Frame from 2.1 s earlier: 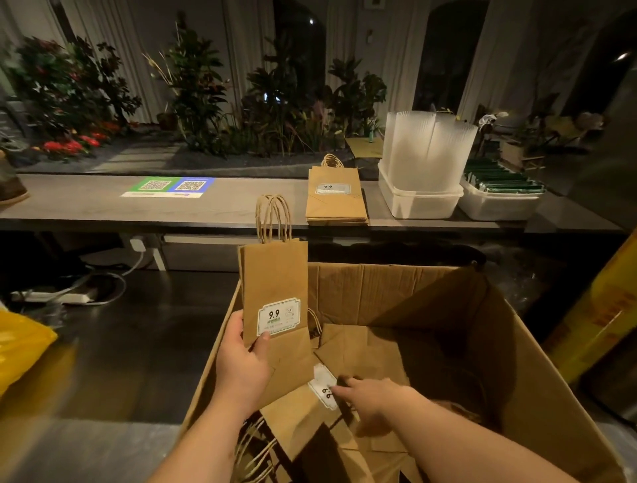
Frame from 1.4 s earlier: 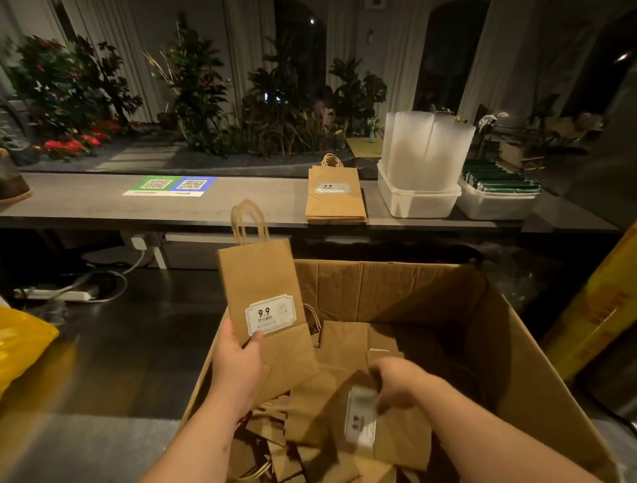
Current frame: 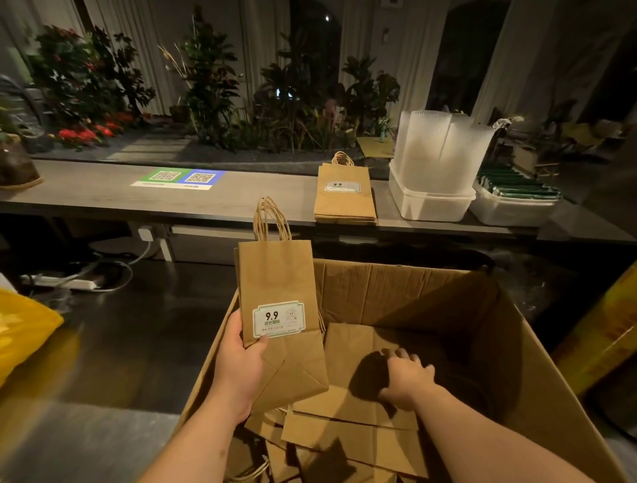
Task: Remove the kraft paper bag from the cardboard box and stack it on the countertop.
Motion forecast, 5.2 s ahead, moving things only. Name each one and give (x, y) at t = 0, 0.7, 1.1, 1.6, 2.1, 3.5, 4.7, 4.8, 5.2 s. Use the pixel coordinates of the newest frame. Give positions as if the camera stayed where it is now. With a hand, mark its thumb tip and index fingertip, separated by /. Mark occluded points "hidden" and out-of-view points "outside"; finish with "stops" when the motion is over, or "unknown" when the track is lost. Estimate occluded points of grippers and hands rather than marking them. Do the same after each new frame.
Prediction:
bunch of narrow kraft paper bags: (282, 321) (292, 332) (295, 332) (276, 317) (271, 316) (271, 315) (212, 276) (230, 258) (341, 142)
narrow kraft paper bag: (358, 373) (318, 319) (308, 328) (276, 317) (271, 315) hidden hidden hidden hidden
narrow kraft paper bag: hidden hidden hidden (354, 429) (370, 325) (271, 315) hidden hidden hidden
narrow kraft paper bag: hidden hidden hidden hidden hidden (388, 390) (213, 276) (231, 258) (341, 141)
left hand: (268, 327)/(262, 299) (281, 334)/(282, 307) (277, 329)/(281, 304) (265, 322)/(260, 300) (262, 322)/(255, 301) (259, 322)/(253, 303) (187, 296)/(183, 282) (207, 278)/(203, 264) (319, 173)/(307, 144)
right hand: (379, 392)/(385, 360) (315, 342)/(317, 332) (306, 342)/(335, 314) (360, 419)/(367, 379) (381, 336)/(381, 325) (393, 440)/(367, 385) (234, 295)/(243, 272) (256, 282)/(262, 257) (358, 165)/(363, 154)

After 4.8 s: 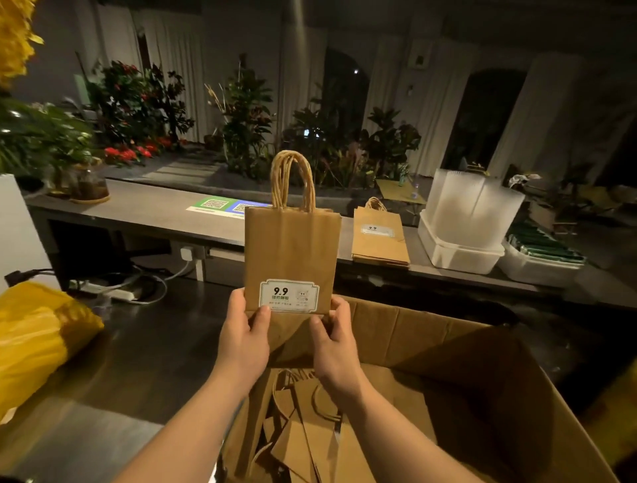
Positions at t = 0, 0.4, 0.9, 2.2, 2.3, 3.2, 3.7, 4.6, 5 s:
bunch of narrow kraft paper bags: (290, 287) (392, 189) (387, 222) (397, 234) stops
narrow kraft paper bag: (290, 287) (388, 193) (381, 229) hidden hidden hidden hidden hidden hidden
bunch of wide kraft paper bags: hidden hidden hidden (398, 468) (408, 456) (347, 331) (330, 320) (332, 342) (371, 345)
wide kraft paper bag: hidden hidden hidden hidden hidden (409, 422) (401, 417) (387, 361) (377, 346)
left hand: (266, 302)/(264, 289) (366, 219)/(356, 192) (366, 235)/(357, 234) (352, 383)/(359, 373) (364, 388)/(364, 356) (314, 359)/(309, 333) (318, 348)/(310, 336) (340, 360)/(355, 354) (338, 364)/(333, 342)
right hand: (310, 311)/(316, 289) (401, 215)/(405, 205) (398, 234)/(400, 238) (405, 438)/(414, 402) (403, 406)/(402, 383) (406, 378)/(403, 359) (442, 472)/(423, 441) (419, 367)/(423, 353) (415, 349)/(421, 340)

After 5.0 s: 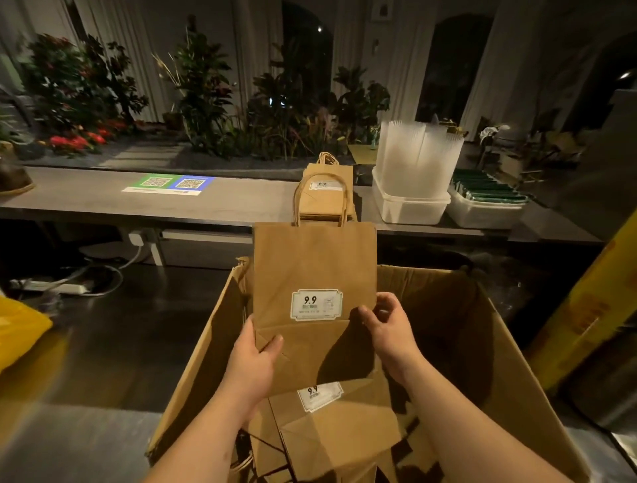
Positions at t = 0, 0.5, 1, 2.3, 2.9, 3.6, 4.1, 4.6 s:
bunch of wide kraft paper bags: (315, 307) (273, 298) (262, 305) (321, 312) (287, 294) (269, 302) (317, 316) (313, 302)
wide kraft paper bag: (315, 307) (272, 298) (261, 305) hidden hidden hidden hidden hidden
wide kraft paper bag: (333, 418) (316, 395) (376, 339) (318, 312) (286, 293) (266, 303) hidden hidden
wide kraft paper bag: hidden hidden (333, 417) (333, 417) (324, 393) (367, 276) (319, 317) (311, 301)
left hand: (280, 330)/(275, 309) (254, 331)/(242, 312) (246, 331)/(233, 311) (286, 332)/(283, 310) (266, 323)/(257, 305) (258, 329)/(245, 311) (281, 326)/(285, 309) (282, 327)/(272, 304)
right hand: (360, 305)/(366, 296) (349, 406)/(366, 385) (415, 327)/(402, 312) (365, 318)/(371, 304) (362, 398)/(387, 374) (449, 285)/(430, 255) (361, 347)/(361, 326) (355, 325)/(361, 298)

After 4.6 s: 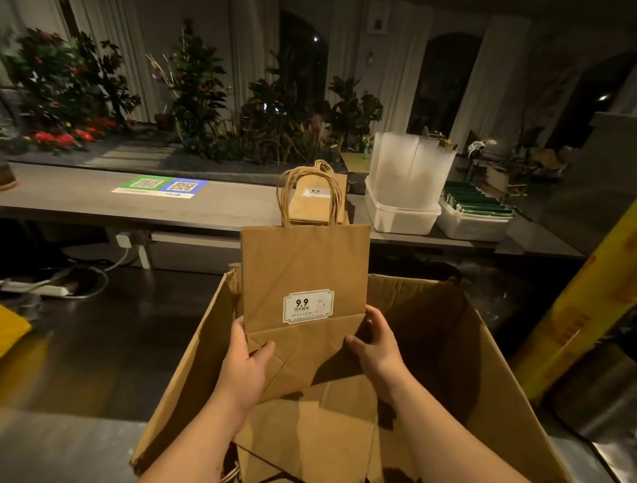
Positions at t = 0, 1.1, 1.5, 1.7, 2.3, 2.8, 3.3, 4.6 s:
bunch of wide kraft paper bags: (306, 309) (283, 322) (299, 324) (311, 330) (304, 300) (266, 301) (264, 306) (299, 320)
wide kraft paper bag: (306, 309) (282, 326) hidden hidden hidden hidden hidden hidden
wide kraft paper bag: (314, 428) (392, 340) (320, 324) (325, 338) (305, 301) (266, 301) (264, 306) hidden
wide kraft paper bag: hidden hidden hidden hidden (366, 417) (359, 392) (362, 378) (299, 320)
left hand: (274, 334)/(264, 310) (259, 340)/(250, 319) (268, 346)/(263, 321) (268, 352)/(265, 326) (269, 328)/(254, 301) (243, 331)/(232, 310) (243, 335)/(228, 308) (268, 348)/(248, 321)
right hand: (346, 333)/(353, 306) (399, 277)/(403, 273) (275, 418)/(278, 384) (356, 317)/(381, 292) (344, 308)/(344, 299) (388, 394)/(402, 370) (362, 360)/(353, 352) (323, 315)/(343, 309)

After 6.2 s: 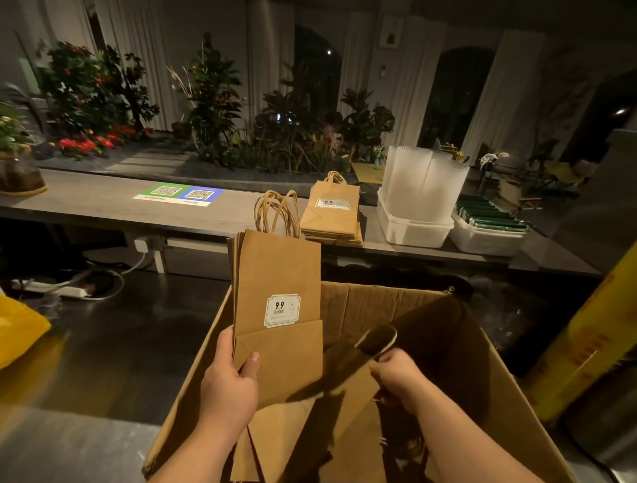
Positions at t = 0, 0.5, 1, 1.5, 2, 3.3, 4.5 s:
bunch of wide kraft paper bags: (280, 314) (295, 329) (304, 337) (315, 342) (299, 325) (281, 315) (287, 310)
wide kraft paper bag: (343, 408) (325, 356) (325, 352) (315, 342) (299, 325) (281, 316) hidden
wide kraft paper bag: hidden hidden hidden (309, 455) (309, 455) (339, 368) (280, 311)
left hand: (263, 348)/(249, 320) (284, 362)/(279, 331) (279, 359)/(273, 330) (258, 339)/(284, 344) (270, 359)/(256, 329) (264, 358)/(253, 325) (229, 304)/(246, 301)
right hand: (367, 364)/(371, 363) (309, 315)/(309, 270) (341, 308)/(377, 300) (354, 321)/(356, 328) (353, 316)/(342, 323) (345, 324)/(339, 315) (317, 285)/(336, 287)

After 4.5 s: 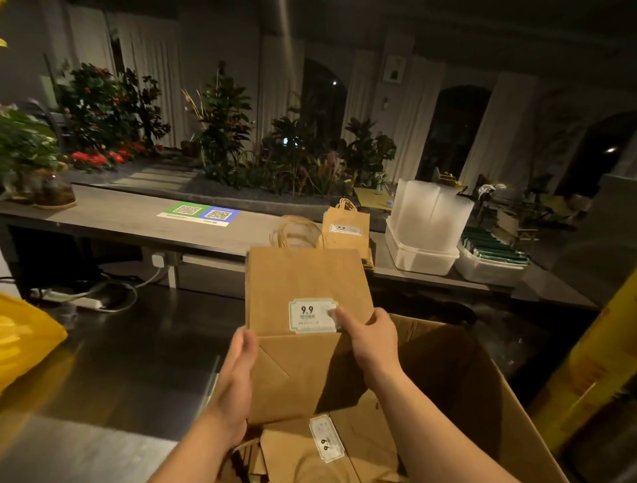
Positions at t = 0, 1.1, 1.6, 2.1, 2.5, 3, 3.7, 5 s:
bunch of wide kraft paper bags: (309, 329) (229, 273) (262, 200) (264, 228) stops
wide kraft paper bag: (309, 329) (227, 271) (262, 198) (264, 227) stops
wide kraft paper bag: (326, 440) (326, 440) hidden hidden hidden hidden (318, 445) (302, 314)
left hand: (262, 320)/(272, 318) (194, 299)/(177, 277) (238, 205)/(219, 191) (239, 227)/(211, 211) (326, 228)/(328, 228) (330, 234)/(331, 239) (312, 355)/(317, 352) (299, 349)/(296, 334)
right hand: (336, 306)/(353, 309) (266, 299)/(284, 269) (287, 222)/(297, 222) (284, 239)/(293, 241) (360, 228)/(368, 222) (360, 252)/(370, 242) (362, 438)/(387, 413) (337, 373)/(346, 381)

